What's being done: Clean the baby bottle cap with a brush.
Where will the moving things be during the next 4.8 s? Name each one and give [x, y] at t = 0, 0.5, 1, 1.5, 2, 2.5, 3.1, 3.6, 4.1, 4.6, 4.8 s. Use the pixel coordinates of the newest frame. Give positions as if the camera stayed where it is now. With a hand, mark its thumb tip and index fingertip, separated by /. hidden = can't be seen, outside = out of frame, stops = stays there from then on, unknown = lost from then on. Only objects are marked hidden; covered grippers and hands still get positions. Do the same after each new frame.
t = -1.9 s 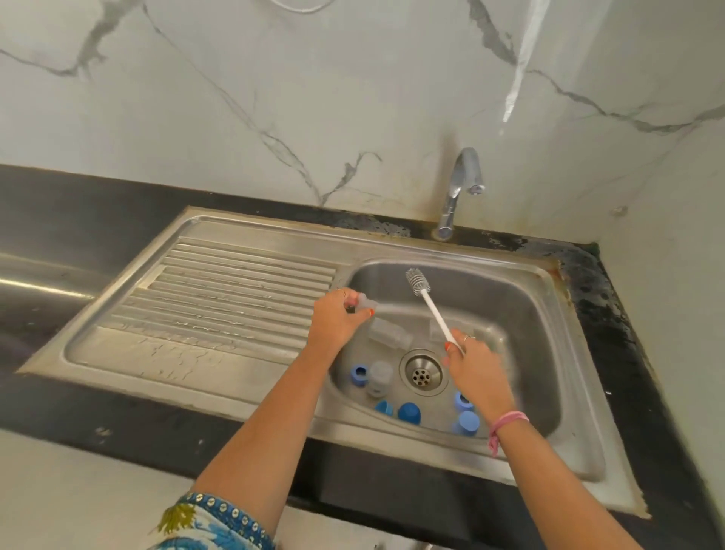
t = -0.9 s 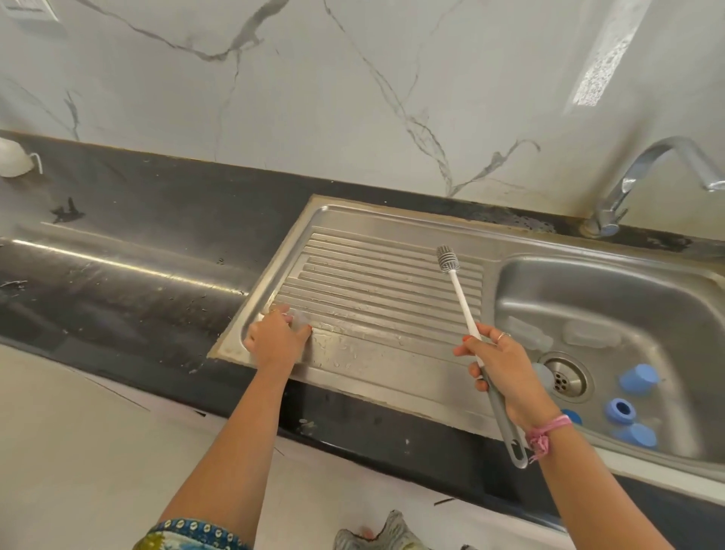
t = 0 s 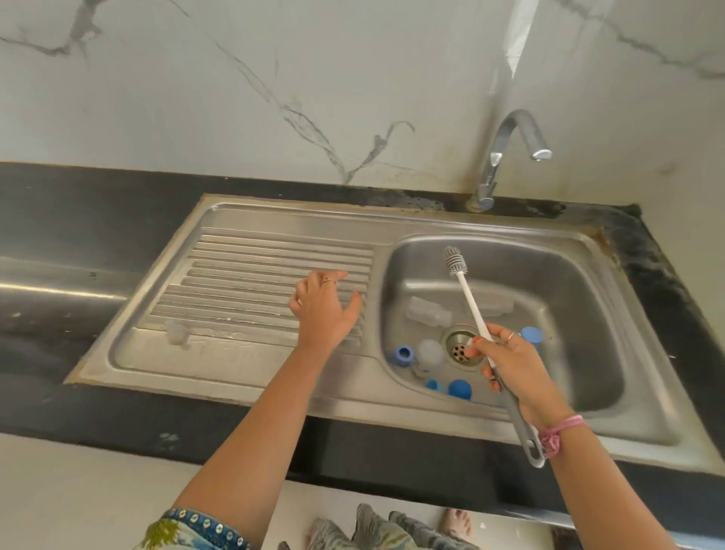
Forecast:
white and grey bottle brush: [489, 344] [576, 358] [574, 351] [542, 337] [528, 334] [520, 335] [547, 332] [552, 327] [559, 330] [564, 334] [564, 333]
blue bottle cap ring: [403, 356] [403, 356] [403, 356] [403, 356] [403, 356] [438, 305] [485, 236] [484, 210] [496, 232] [500, 220] [504, 215]
chrome faucet handle: [485, 197] [485, 197] [485, 197] [485, 197] [485, 197] [485, 197] [485, 197] [494, 186] [510, 181] stops
left hand: [356, 292]/[344, 273] [462, 318]/[453, 299] [443, 312]/[441, 298] [444, 344]/[436, 323] [399, 357]/[412, 336] [398, 340]/[399, 333] [486, 248]/[485, 226] [489, 215]/[479, 210] [504, 242]/[492, 226] [503, 236]/[494, 212] [508, 229]/[498, 206]
right hand: [475, 342]/[473, 328] [563, 356]/[556, 343] [562, 349]/[552, 337] [531, 333]/[524, 325] [516, 331]/[513, 321] [510, 333]/[507, 323] [535, 332]/[529, 324] [540, 323]/[535, 315] [547, 327]/[543, 317] [552, 329]/[547, 323] [552, 330]/[548, 321]

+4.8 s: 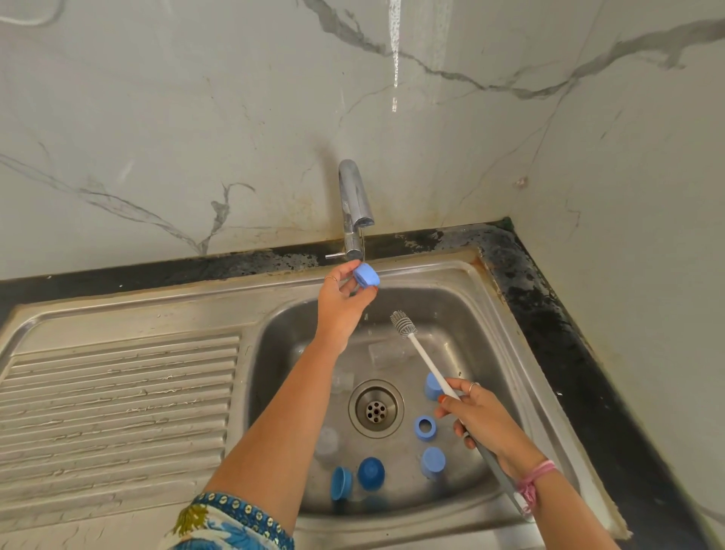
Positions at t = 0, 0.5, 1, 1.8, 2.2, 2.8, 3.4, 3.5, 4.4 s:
white and grey bottle brush: [453, 398] [451, 397] [446, 347] [431, 360] [442, 331] [423, 360] [438, 356] [426, 364] [435, 363]
blue bottle cap ring: [366, 276] [366, 276] [361, 284] [373, 270] [373, 277] [361, 269] [362, 273] [362, 272] [368, 258]
left hand: [375, 289]/[360, 264] [356, 275]/[369, 272] [360, 270]/[367, 283] [367, 257]/[374, 266] [377, 266]/[380, 269] [364, 252]/[367, 259] [361, 254]/[367, 264] [363, 251]/[369, 261] [369, 240]/[373, 257]
right hand: [440, 398]/[435, 386] [439, 394]/[434, 384] [447, 349]/[436, 322] [423, 345]/[403, 339] [450, 344]/[433, 305] [424, 357]/[417, 358] [430, 371]/[439, 355] [434, 363]/[421, 372] [436, 374]/[424, 352]

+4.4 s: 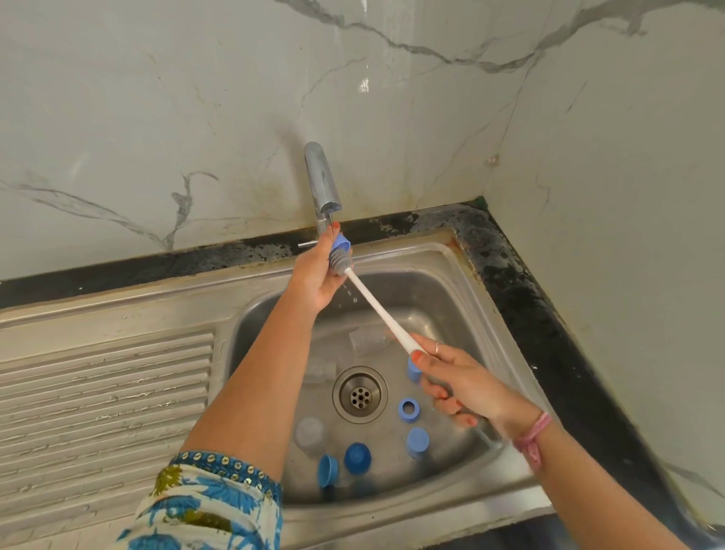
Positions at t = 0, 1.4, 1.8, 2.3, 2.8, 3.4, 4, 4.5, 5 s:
white and grey bottle brush: [412, 347] [410, 340] [408, 340] [398, 342] [399, 333] [397, 349] [394, 346] [398, 336] [392, 348]
blue bottle cap ring: [341, 245] [333, 255] [328, 253] [323, 259] [343, 269] [328, 267] [321, 266] [335, 261] [319, 263]
left hand: [341, 226]/[346, 244] [344, 263]/[333, 241] [343, 262]/[332, 240] [329, 265]/[326, 254] [340, 273]/[345, 260] [327, 267]/[326, 257] [315, 254]/[323, 260] [329, 240]/[333, 250] [320, 243]/[327, 254]
right hand: [414, 358]/[401, 337] [408, 354]/[397, 306] [408, 355]/[398, 305] [397, 359]/[386, 310] [398, 348]/[390, 301] [395, 365]/[383, 315] [396, 365]/[385, 317] [398, 353]/[390, 304] [393, 369]/[383, 318]

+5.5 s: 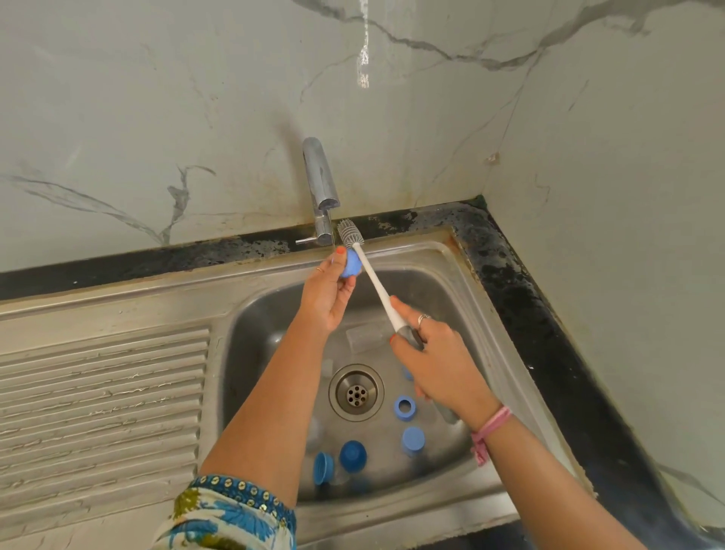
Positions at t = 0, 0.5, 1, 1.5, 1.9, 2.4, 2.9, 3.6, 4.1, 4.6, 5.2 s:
white and grey bottle brush: [397, 320] [393, 362] [397, 321] [392, 356] [426, 339] [438, 330] [411, 329] [408, 332] [406, 334] [406, 333] [404, 338]
blue bottle cap ring: [350, 263] [320, 262] [344, 269] [323, 261] [326, 260] [325, 262] [326, 246] [329, 243] [325, 250] [330, 250] [323, 255]
left hand: [339, 249]/[346, 254] [321, 248]/[329, 251] [343, 263]/[346, 258] [320, 254]/[329, 255] [323, 244]/[331, 255] [326, 246]/[331, 256] [331, 225]/[336, 234] [334, 222]/[340, 230] [331, 224]/[332, 234] [337, 224]/[339, 234] [331, 232]/[333, 240]
right hand: [399, 333]/[392, 290] [391, 379]/[385, 332] [400, 336]/[389, 292] [392, 379]/[383, 327] [428, 358]/[421, 328] [445, 350]/[435, 314] [416, 341]/[404, 312] [415, 344]/[402, 319] [413, 346]/[400, 320] [412, 347]/[398, 312] [410, 349]/[395, 328]

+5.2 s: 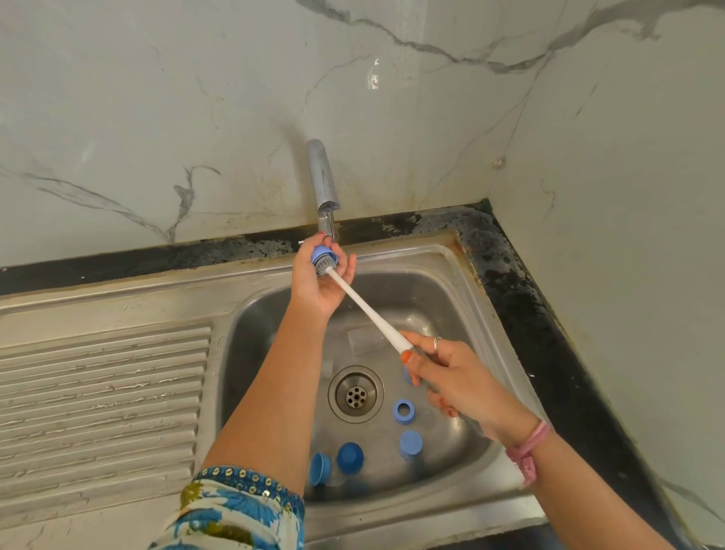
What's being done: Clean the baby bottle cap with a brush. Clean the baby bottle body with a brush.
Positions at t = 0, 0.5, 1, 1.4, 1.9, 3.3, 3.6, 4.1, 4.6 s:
white and grey bottle brush: [401, 342] [421, 342] [431, 348] [426, 343] [403, 376] [168, 476] [199, 472] [325, 443] [430, 398]
blue bottle cap ring: [324, 256] [324, 256] [326, 246] [342, 256] [302, 319] outside outside stops
chrome faucet handle: [306, 242] [306, 242] [314, 233] [327, 233] stops
left hand: [332, 234]/[334, 242] [318, 236]/[324, 253] [328, 228]/[324, 234] [359, 248]/[321, 227] [326, 324]/[300, 307] outside [12, 511]/outside [187, 445]/[165, 415] [306, 391]/[292, 366]
right hand: [407, 353]/[393, 332] [431, 355]/[418, 313] [431, 358]/[429, 325] [425, 355]/[423, 324] [406, 387]/[396, 354] [157, 502]/[170, 459] [187, 496]/[200, 457] [320, 463]/[319, 434] [428, 409]/[420, 395]

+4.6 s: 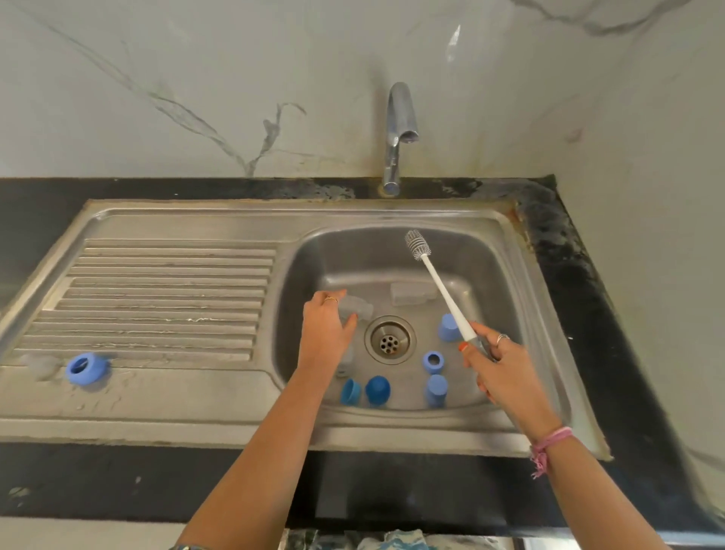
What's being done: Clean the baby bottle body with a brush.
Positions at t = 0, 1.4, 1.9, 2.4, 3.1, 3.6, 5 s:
white and grey bottle brush: [468, 331] [447, 306] [467, 304] [466, 301] [480, 315] [491, 295] [450, 283]
clear baby bottle body: [355, 307] [355, 307] [407, 210] [401, 222] [397, 229] [379, 221] [391, 220]
left hand: [353, 311]/[343, 290] [360, 303]/[350, 273] [405, 223]/[398, 181] [401, 237]/[388, 209] [410, 246]/[385, 220] [380, 241]/[376, 204] [391, 178]/[397, 196]
right hand: [463, 341]/[459, 327] [443, 315]/[443, 299] [464, 315]/[464, 298] [462, 311]/[463, 295] [476, 327]/[478, 307] [492, 307]/[488, 282] [453, 294]/[450, 270]

